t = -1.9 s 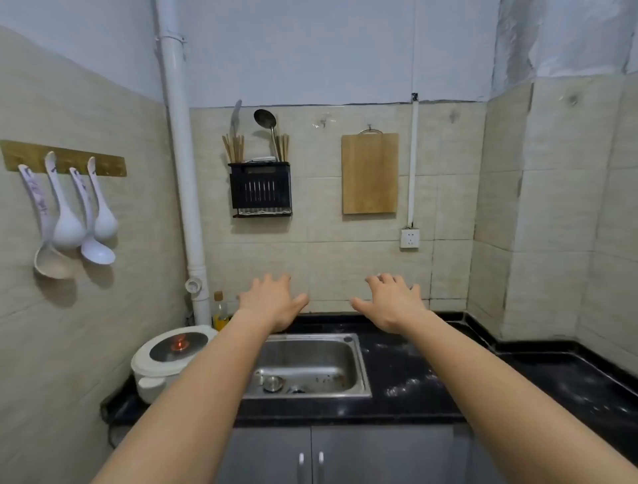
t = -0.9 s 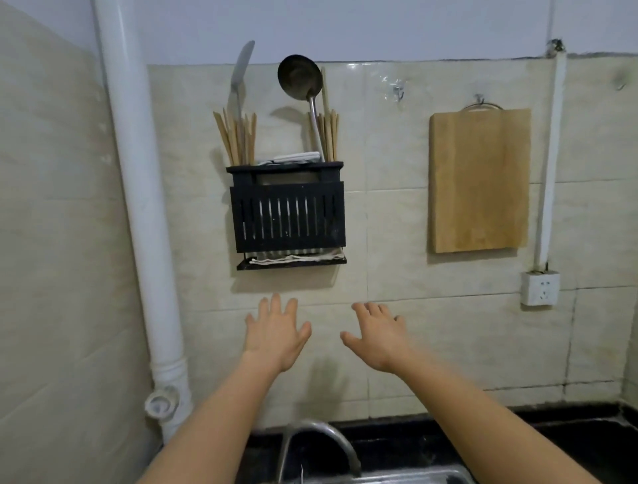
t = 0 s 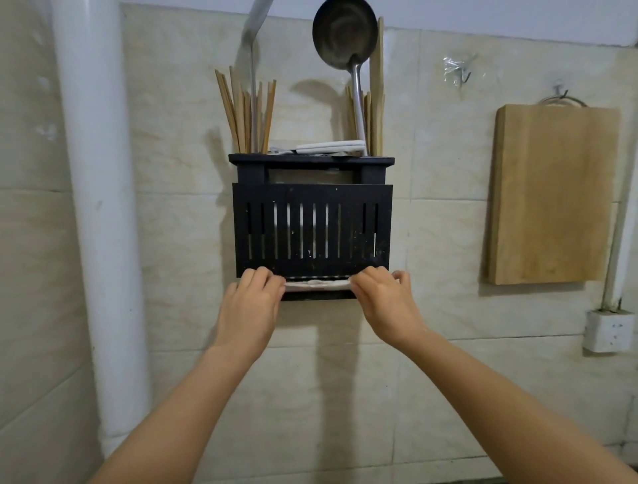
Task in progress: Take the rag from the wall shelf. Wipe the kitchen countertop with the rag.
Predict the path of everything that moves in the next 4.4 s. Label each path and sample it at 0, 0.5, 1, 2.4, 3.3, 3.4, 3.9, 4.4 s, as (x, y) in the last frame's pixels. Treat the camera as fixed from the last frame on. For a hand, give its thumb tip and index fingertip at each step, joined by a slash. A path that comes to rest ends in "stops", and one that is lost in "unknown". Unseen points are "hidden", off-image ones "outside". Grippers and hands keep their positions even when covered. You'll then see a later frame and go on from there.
white rag: (317, 285) (426, 392) outside hidden hidden hidden hidden hidden
left hand: (280, 287)/(277, 289) (381, 331)/(378, 341) outside unknown
right hand: (359, 282)/(356, 291) (461, 366)/(471, 384) outside unknown

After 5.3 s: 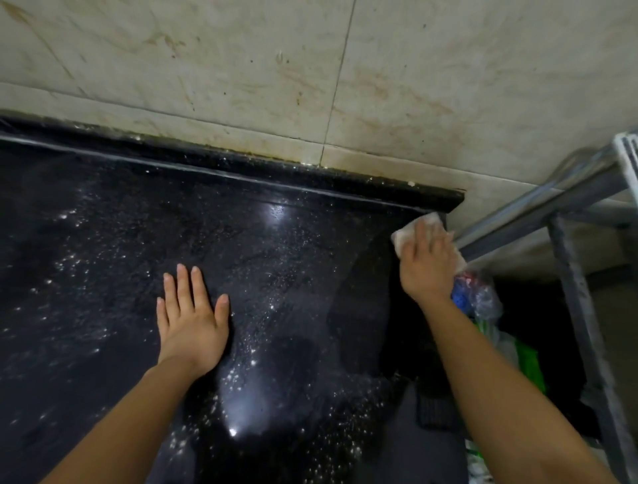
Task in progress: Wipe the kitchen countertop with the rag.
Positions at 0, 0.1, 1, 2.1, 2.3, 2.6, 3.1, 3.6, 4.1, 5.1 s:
white rag: (427, 242) (417, 241) (279, 227) (330, 309) (325, 256) (275, 316) (397, 289) (429, 421) outside outside
left hand: (222, 293)/(192, 265) (222, 292)/(191, 265) (220, 290)/(190, 263) (220, 304)/(192, 271) (221, 301)/(192, 269) (216, 300)/(192, 269) (213, 298)/(191, 268) (197, 393)/(183, 348) outside outside
right hand: (408, 240)/(423, 222) (397, 227)/(419, 214) (258, 236)/(261, 206) (307, 324)/(308, 283) (302, 263)/(307, 234) (256, 332)/(245, 295) (376, 292)/(387, 262) (402, 420)/(421, 381) outside outside

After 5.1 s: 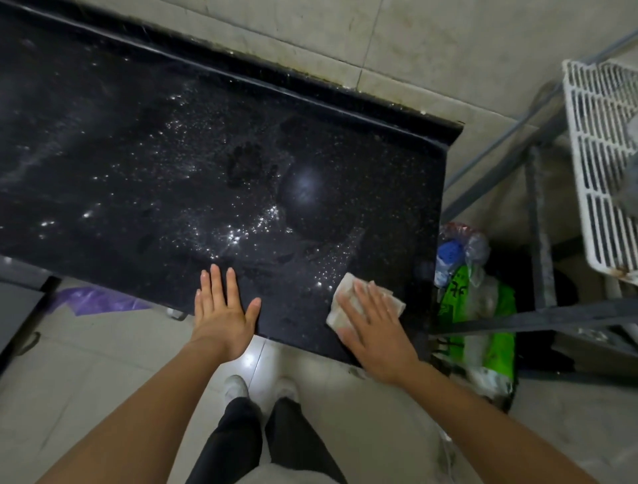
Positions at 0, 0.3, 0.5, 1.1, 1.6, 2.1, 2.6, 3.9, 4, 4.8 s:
white rag: (363, 307) (386, 277) (391, 224) (332, 320) (341, 228) (385, 313) (358, 334) (229, 265) (232, 263) (200, 257)
left hand: (257, 296)/(228, 267) (257, 297)/(228, 268) (256, 295)/(227, 267) (257, 296)/(228, 267) (255, 295)/(226, 268) (257, 296)/(229, 267) (246, 309)/(230, 271) (144, 265)/(103, 236) stops
right hand: (343, 325)/(342, 289) (367, 289)/(372, 260) (369, 228)/(379, 207) (317, 347)/(306, 312) (319, 237)/(327, 214) (364, 324)/(367, 292) (329, 334)/(348, 314) (205, 282)/(216, 254) (212, 281)/(216, 251) (180, 275)/(180, 248)

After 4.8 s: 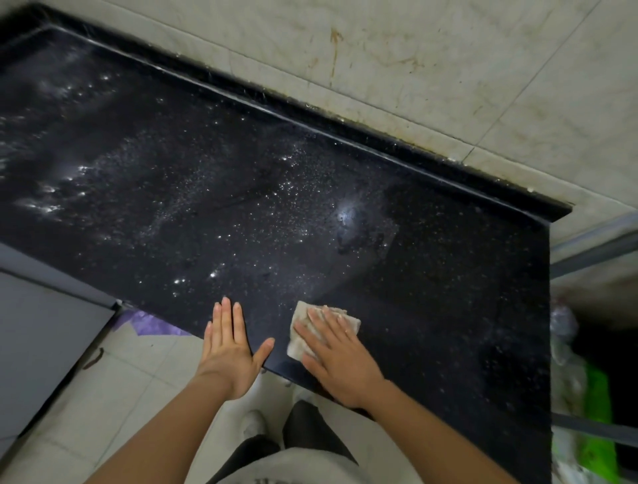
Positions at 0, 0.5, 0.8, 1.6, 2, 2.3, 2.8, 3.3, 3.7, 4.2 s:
white rag: (322, 331) (406, 295) (308, 322) (315, 279) (401, 255) (384, 239) (356, 250) (331, 218) (318, 236) (273, 255)
left hand: (270, 336)/(233, 302) (269, 334)/(233, 301) (270, 335)/(233, 302) (271, 335)/(234, 301) (270, 331)/(234, 299) (267, 332)/(232, 300) (227, 297)/(181, 282) (219, 296)/(170, 291) stops
right hand: (306, 351)/(300, 318) (382, 295)/(400, 275) (287, 345)/(283, 310) (294, 295)/(298, 264) (380, 260)/(388, 240) (362, 239)/(375, 221) (342, 264)/(339, 248) (314, 227)/(320, 207) (308, 251)/(300, 232) (254, 273)/(257, 244)

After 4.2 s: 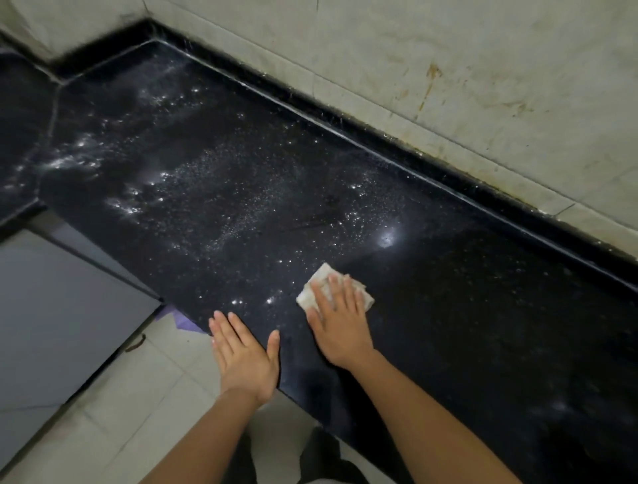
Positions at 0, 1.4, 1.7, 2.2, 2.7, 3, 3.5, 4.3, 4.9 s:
white rag: (334, 292) (285, 361) (390, 397) (240, 318) (307, 289) (220, 308) (285, 310) (387, 280) (324, 261)
left hand: (274, 327)/(227, 311) (197, 295)/(171, 262) (198, 294)/(172, 261) (199, 293)/(173, 261) (198, 291)/(173, 260) (193, 289)/(176, 260) (192, 289)/(174, 259) (199, 289)/(170, 259) (212, 280)/(172, 260)
right hand: (313, 310)/(318, 276) (260, 365)/(287, 335) (372, 377)/(404, 366) (220, 334)/(231, 296) (286, 288)/(308, 267) (197, 319)/(206, 288) (265, 307)/(289, 285) (368, 274)/(386, 259) (310, 275)/(310, 255)

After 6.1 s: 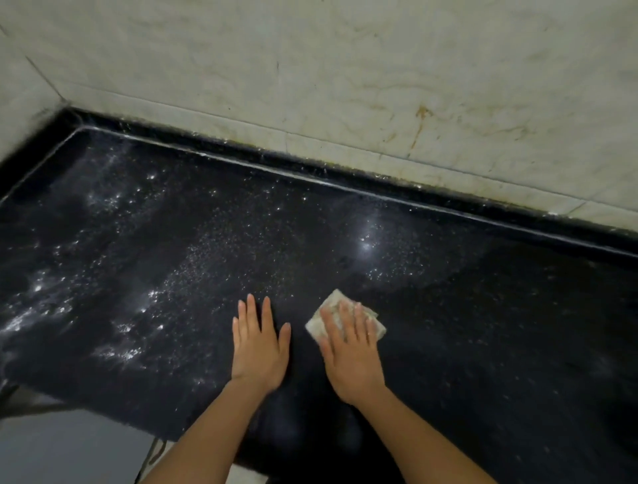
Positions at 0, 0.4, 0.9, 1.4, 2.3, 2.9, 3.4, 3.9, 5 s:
white rag: (344, 320) (460, 302) (369, 279) (501, 280) (510, 266) (498, 259) (436, 229) (487, 246) (336, 198)
left hand: (284, 319)/(260, 292) (307, 258)/(287, 232) (308, 252)/(286, 227) stops
right hand: (326, 335)/(331, 306) (442, 304)/(454, 283) (351, 286)/(356, 267) (481, 271)/(500, 260) (486, 250)/(508, 245) (478, 254)/(493, 246) (419, 224)/(435, 213) (468, 236)/(490, 229) (324, 206)/(324, 188)

